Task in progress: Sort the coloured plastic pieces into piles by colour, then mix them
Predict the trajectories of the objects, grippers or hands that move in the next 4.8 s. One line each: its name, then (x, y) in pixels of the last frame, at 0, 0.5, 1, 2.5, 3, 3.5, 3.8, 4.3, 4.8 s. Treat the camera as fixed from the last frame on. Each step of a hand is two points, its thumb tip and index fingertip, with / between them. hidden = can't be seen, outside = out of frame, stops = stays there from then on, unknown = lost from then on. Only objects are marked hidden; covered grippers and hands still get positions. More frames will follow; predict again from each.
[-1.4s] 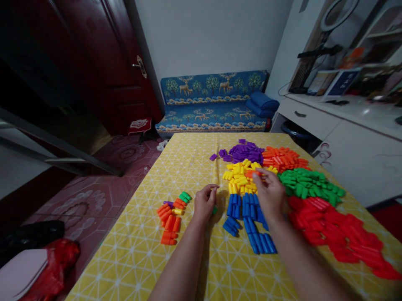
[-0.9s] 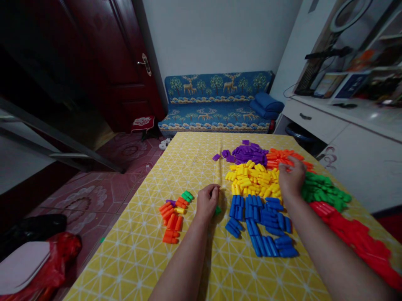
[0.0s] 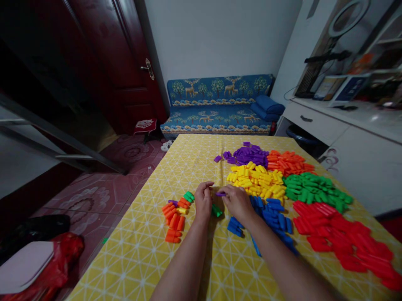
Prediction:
green plastic piece: (217, 211) (217, 209) (218, 207) (241, 193) hidden hidden hidden hidden hidden
green plastic piece: (189, 197) (189, 197) (190, 195) (216, 189) (219, 189) (222, 190) (225, 194) (268, 183) hidden
left hand: (208, 188)/(213, 183) (206, 189)/(212, 184) (195, 196)/(191, 187) (218, 187)/(216, 184) (221, 188)/(219, 185) (220, 189)/(219, 186) (224, 189)/(221, 185) (224, 188)/(226, 189) (208, 186)/(214, 186)
right hand: (226, 192)/(218, 190) (219, 210)/(213, 197) (217, 209)/(213, 203) (242, 194)/(244, 189) unknown

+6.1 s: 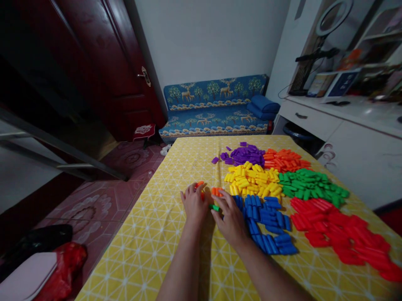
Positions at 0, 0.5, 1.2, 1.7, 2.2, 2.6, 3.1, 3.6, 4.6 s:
orange plastic piece: (217, 192) (218, 195) (215, 204) (238, 182) hidden hidden hidden hidden hidden
orange plastic piece: hidden hidden hidden (210, 185) (211, 183) (217, 186) (247, 166) (241, 167) hidden
orange plastic piece: hidden hidden hidden hidden hidden hidden hidden (208, 195) (220, 200)
left hand: (205, 192)/(206, 184) (205, 188)/(207, 183) (210, 188)/(213, 186) (211, 188)/(214, 186) (210, 190)/(214, 186) (211, 193)/(214, 193) (207, 190)/(212, 187) (203, 188)/(202, 183) (222, 203)/(221, 196)
right hand: (216, 209)/(212, 195) (215, 207)/(212, 198) (218, 210)/(212, 200) (233, 181)/(234, 175) unknown

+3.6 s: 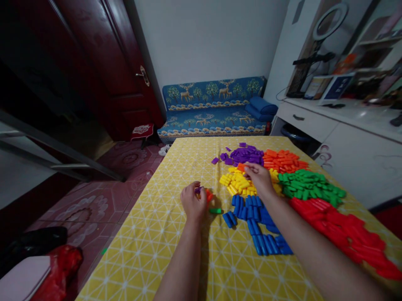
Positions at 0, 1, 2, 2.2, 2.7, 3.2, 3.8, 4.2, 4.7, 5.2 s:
orange plastic piece: (209, 196) (222, 201) hidden hidden hidden hidden hidden hidden hidden hidden
orange plastic piece: hidden hidden (205, 210) (205, 208) (272, 196) (288, 178) hidden hidden hidden hidden
purple plastic piece: (198, 191) hidden (195, 189) (194, 189) hidden hidden (203, 186) (207, 186) (219, 185) (228, 162)
yellow plastic piece: hidden hidden hidden hidden (200, 199) (199, 199) (200, 193) (205, 193) (207, 191) (208, 190)
left hand: (204, 189)/(203, 184) (223, 204)/(222, 197) (204, 183)/(201, 186) (201, 183)/(199, 187) (200, 183)/(199, 187) (198, 183)/(198, 186) (187, 184)/(199, 176) (191, 183)/(206, 176) (198, 183)/(210, 177) (196, 183)/(205, 177)
right hand: (243, 168)/(245, 166) (218, 203)/(221, 196) (216, 203)/(216, 194) (204, 215)/(204, 202) (271, 198)/(271, 192) (286, 179)/(290, 176) (221, 196)/(216, 188) (212, 196)/(205, 179) (216, 186)/(213, 182) (225, 166)/(224, 159)

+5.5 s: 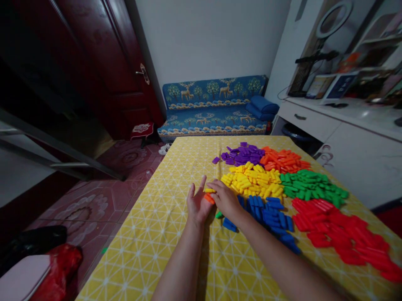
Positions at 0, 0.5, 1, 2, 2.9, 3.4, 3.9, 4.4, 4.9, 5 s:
yellow plastic piece: (209, 191) (215, 190) (251, 173) hidden hidden hidden hidden hidden hidden hidden
orange plastic piece: (209, 199) (213, 201) (211, 199) (307, 197) (191, 178) stops
pile of blue pieces: (265, 219) (265, 219) (265, 219) (265, 219) (251, 235) (254, 245) (255, 239) (222, 232) (216, 222) (215, 220)
pile of red pieces: (339, 232) (339, 232) (339, 232) (339, 232) (339, 232) (339, 232) (278, 220) (234, 211) (225, 205) (226, 204)
pile of green pieces: (312, 187) (312, 187) (312, 187) (312, 187) (312, 187) (312, 187) (312, 187) (312, 187) (312, 187) (302, 191)
left hand: (196, 183)/(207, 176) (201, 183)/(213, 178) (199, 182)/(210, 177) (203, 183)/(212, 177) (248, 220)/(245, 203) (218, 196)/(224, 191) (239, 207)/(237, 194) (217, 195)/(215, 184) (205, 187)/(207, 181) (207, 186)/(208, 181)
right hand: (213, 194)/(204, 185) (218, 191)/(212, 187) (247, 174)/(244, 163) (307, 199)/(304, 194) (247, 225)/(244, 208) (264, 214)/(257, 201) unknown

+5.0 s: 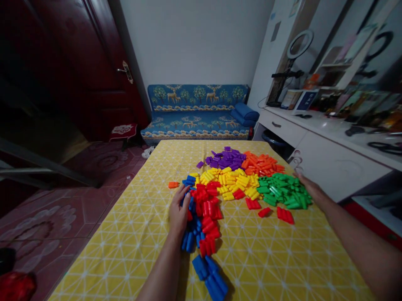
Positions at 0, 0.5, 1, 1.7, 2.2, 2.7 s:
pile of blue pieces: (195, 230) (195, 235) (194, 251) (205, 278) (205, 278) hidden
pile of red pieces: (207, 212) (207, 218) (197, 229) (190, 243) (191, 237) (191, 237)
pile of green pieces: (278, 194) (238, 212) (216, 219) (204, 226) (205, 221) (205, 221)
pile of orange pieces: (262, 165) (262, 165) (262, 165) (262, 165) (259, 166) (256, 171)
left hand: (189, 193)/(191, 187) (194, 194)/(194, 187) (168, 194)/(172, 188) (167, 191)/(173, 186) stops

